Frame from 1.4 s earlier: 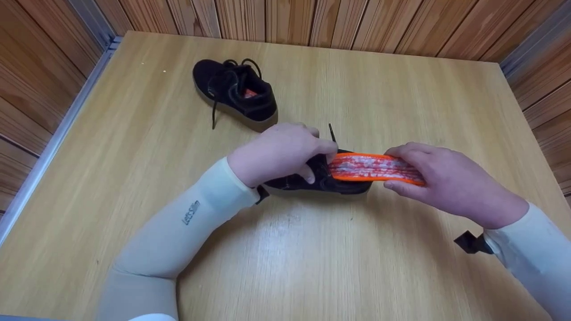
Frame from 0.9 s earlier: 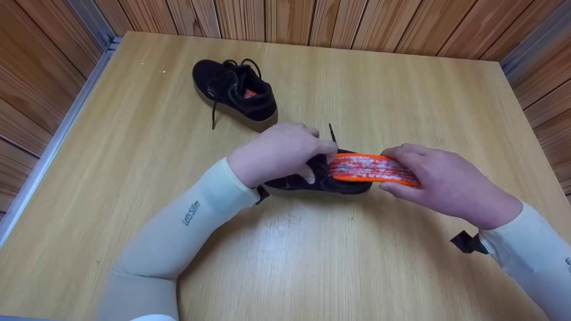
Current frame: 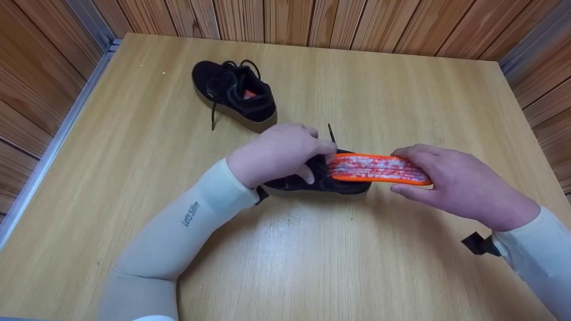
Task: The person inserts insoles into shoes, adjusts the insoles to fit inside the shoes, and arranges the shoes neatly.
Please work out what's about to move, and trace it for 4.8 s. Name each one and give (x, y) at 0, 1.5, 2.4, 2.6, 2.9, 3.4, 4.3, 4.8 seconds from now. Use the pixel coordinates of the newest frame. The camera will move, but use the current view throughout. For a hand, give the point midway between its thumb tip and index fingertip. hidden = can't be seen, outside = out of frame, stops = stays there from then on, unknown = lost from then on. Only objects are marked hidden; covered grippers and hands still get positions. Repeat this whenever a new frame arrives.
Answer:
orange-edged patterned insole: (379, 169) (374, 170) (366, 169) (364, 169) (365, 169) (372, 170) (360, 169) (365, 169)
right hand: (396, 174) (391, 177) (376, 173) (373, 173) (373, 174) (388, 176) (370, 172) (377, 173)

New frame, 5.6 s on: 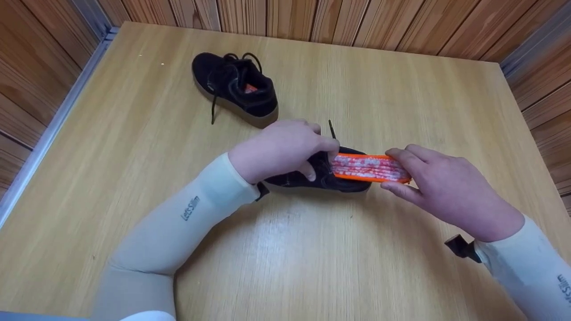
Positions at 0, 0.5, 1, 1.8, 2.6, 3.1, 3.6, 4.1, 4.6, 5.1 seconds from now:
orange-edged patterned insole: (368, 168) (362, 166) (363, 167) (362, 167) (356, 166) (357, 167) (353, 166) (346, 167) stops
right hand: (390, 173) (376, 171) (378, 171) (390, 174) (377, 173) (383, 172) (379, 176) (363, 174) (362, 175) (363, 189)

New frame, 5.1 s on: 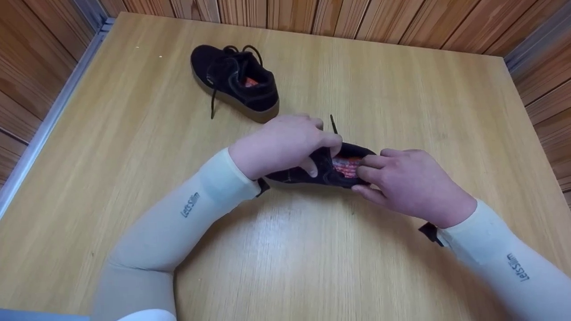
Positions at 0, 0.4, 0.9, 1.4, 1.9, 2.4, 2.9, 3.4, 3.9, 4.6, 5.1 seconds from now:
black lace-up sneaker: (321, 169) (321, 169) (322, 168) (324, 166) (349, 149) (368, 106) (351, 111) (348, 116) (346, 116) (348, 116) (347, 121)
orange-edged patterned insole: (346, 166) (342, 165) (343, 165) (343, 164) (374, 158) hidden hidden hidden (347, 131) stops
left hand: (328, 169) (328, 169) (327, 169) (327, 168) (345, 144) (314, 121) (309, 122) (305, 124) (303, 125) (277, 81) (275, 96)
right hand: (365, 185) (363, 192) (370, 183) (361, 187) (387, 170) (387, 143) (356, 146) (352, 151) (340, 150) (336, 148) (374, 130)

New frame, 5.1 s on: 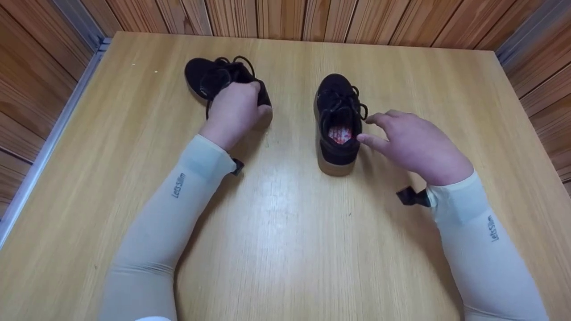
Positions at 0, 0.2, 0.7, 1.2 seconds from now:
black lace-up sneaker: (227, 88) (234, 89) (282, 111) hidden
left hand: (268, 103) (275, 108) (306, 148) unknown
right hand: (365, 131) (373, 134) (375, 138) (376, 140)

